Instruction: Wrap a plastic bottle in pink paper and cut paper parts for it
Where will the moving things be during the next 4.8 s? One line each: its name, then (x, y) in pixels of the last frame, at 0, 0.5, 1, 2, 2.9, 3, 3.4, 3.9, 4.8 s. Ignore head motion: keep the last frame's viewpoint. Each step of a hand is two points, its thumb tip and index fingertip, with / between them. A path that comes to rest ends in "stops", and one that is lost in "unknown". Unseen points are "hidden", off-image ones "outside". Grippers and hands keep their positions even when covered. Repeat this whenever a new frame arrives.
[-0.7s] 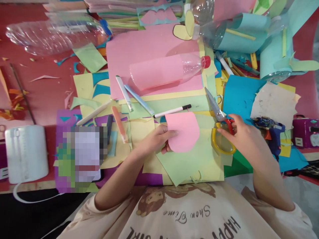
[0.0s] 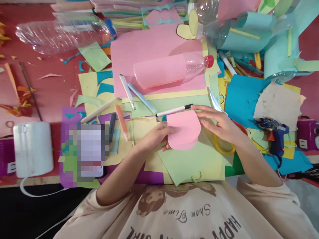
scissors with red and yellow handles: (221, 116) (221, 116) (221, 116) (221, 116) (223, 120) (224, 121) (228, 121) (251, 133) (231, 132)
rounded pink paper piece: (183, 129) (193, 109) (191, 113) (184, 124) (181, 124) (181, 124) (178, 121) (174, 120) (183, 122)
left hand: (180, 130)/(175, 143) (180, 129)/(175, 135) (169, 116)/(169, 101) (181, 130)/(183, 117) (177, 125)/(179, 116) (177, 126)/(179, 116) (175, 123)/(176, 113) (168, 123)/(171, 111) (176, 132)/(179, 117)
right hand: (200, 122)/(189, 118) (206, 110)/(202, 105) (201, 122)/(206, 107) (196, 128)/(191, 114) (226, 136)/(234, 120) (223, 134)/(233, 118) (228, 134)/(231, 121) (239, 141)/(243, 127) (227, 144)/(226, 132)

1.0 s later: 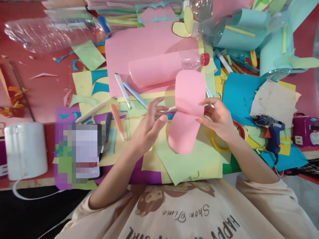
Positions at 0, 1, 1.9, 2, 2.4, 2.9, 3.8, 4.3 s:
scissors with red and yellow handles: (219, 121) (219, 121) (220, 119) (221, 119) (225, 119) (247, 130) (228, 130) (228, 131)
rounded pink paper piece: (187, 112) (180, 122) (178, 122) (178, 122) (175, 120) (170, 118) (180, 121) (180, 122)
left hand: (165, 114)/(165, 100) (177, 129)/(180, 116) (173, 124)/(176, 115) (174, 124)/(175, 115) (171, 122)/(172, 112) (165, 122)/(167, 110) (172, 131)/(176, 115) (172, 130)/(176, 115)
right hand: (197, 120)/(202, 106) (193, 127)/(187, 112) (223, 134)/(231, 118) (221, 133)/(229, 116) (225, 132)/(228, 119) (236, 139)/(240, 125) (224, 142)/(223, 130) (227, 142)/(226, 130)

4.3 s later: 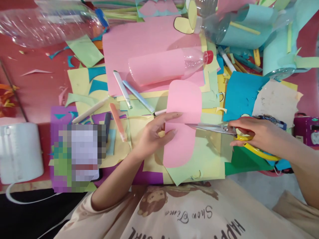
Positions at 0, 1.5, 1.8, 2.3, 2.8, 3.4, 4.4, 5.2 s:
scissors with red and yellow handles: (231, 131) (227, 133) (226, 134) (223, 135) (221, 136) (220, 136) (232, 112) (235, 125)
rounded pink paper piece: (182, 122) (186, 126) (188, 125) (189, 124) (189, 123) (189, 123) (185, 114) (190, 127)
left hand: (175, 131)/(179, 115) (178, 134)/(184, 118) (179, 136)/(186, 119) (179, 135)/(185, 119) (180, 136)/(189, 119) (180, 135)/(189, 120) (176, 124)/(177, 122) (175, 126)/(183, 118)
right hand: (230, 142)/(228, 130) (223, 144)/(225, 132) (220, 143)/(220, 130) (217, 146)/(216, 132) (215, 147)/(214, 132) (214, 146)/(213, 134) (230, 121)/(236, 106) (218, 113)/(216, 109)

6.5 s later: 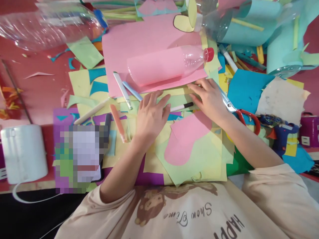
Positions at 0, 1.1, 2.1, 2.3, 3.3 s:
large pink paper sheet: (152, 52) (155, 53) (151, 58) (150, 55) (147, 51)
left hand: (167, 105)/(171, 98) (167, 102)/(171, 95) (164, 78)/(170, 76) (163, 79)/(169, 78) (157, 82)/(162, 88)
right hand: (194, 94)/(185, 89) (196, 89)/(186, 88) (183, 83)/(182, 85) (187, 85)/(184, 84) (207, 76)/(197, 83)

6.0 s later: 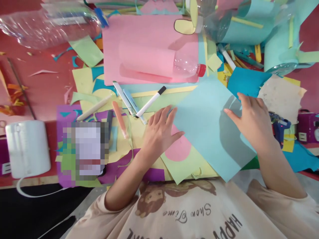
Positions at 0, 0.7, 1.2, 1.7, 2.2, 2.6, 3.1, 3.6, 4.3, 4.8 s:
rounded pink paper piece: hidden (181, 122) (172, 112) (187, 117) (222, 105) (219, 110) (202, 110) (194, 110) (208, 100) (183, 94)
rounded pink paper piece: (178, 148) (178, 148) (178, 148) (178, 148) (169, 142) (159, 127) (155, 135) (155, 142) stops
light blue paper sheet: (215, 127) (225, 133) (233, 139) (226, 133) (226, 133) (226, 133) (217, 137) stops
left hand: (180, 131)/(176, 109) (171, 121)/(170, 119) (151, 113)/(152, 117) (178, 125)/(175, 128) (165, 143)/(175, 131) (177, 141)/(187, 131) (176, 158)/(183, 143) (172, 138)/(174, 121) (175, 137)/(179, 123) (171, 129)/(173, 118)

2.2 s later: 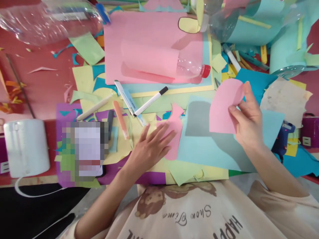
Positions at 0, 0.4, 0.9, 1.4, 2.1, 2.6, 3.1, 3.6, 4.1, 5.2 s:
rounded pink paper piece: (225, 107) (222, 112) (205, 111) (196, 111) (211, 102) (186, 95) (184, 95) (184, 94) (184, 95) (183, 101)
rounded pink paper piece: (170, 144) (161, 129) (156, 137) (156, 144) stops
light blue paper sheet: (229, 135) (229, 135) (219, 140) stops
white marker with black cap: (151, 102) (151, 102) (151, 102) (151, 102) (151, 102) (151, 102) (151, 102) (151, 102) (151, 102) (150, 30)
left hand: (167, 145)/(177, 132) (179, 143)/(189, 133) (177, 160)/(184, 145) (174, 140)/(176, 123) (177, 139)/(181, 125) (173, 131)/(175, 119) (186, 132)/(189, 117) stops
right hand: (229, 108)/(242, 86) (229, 116)/(228, 110) (212, 117)/(209, 109) (203, 114)/(199, 108) (218, 107)/(214, 99) (196, 104)/(189, 93) (196, 103)/(184, 93) (199, 96)/(193, 97) (199, 95)/(193, 95) (162, 63)/(159, 66)

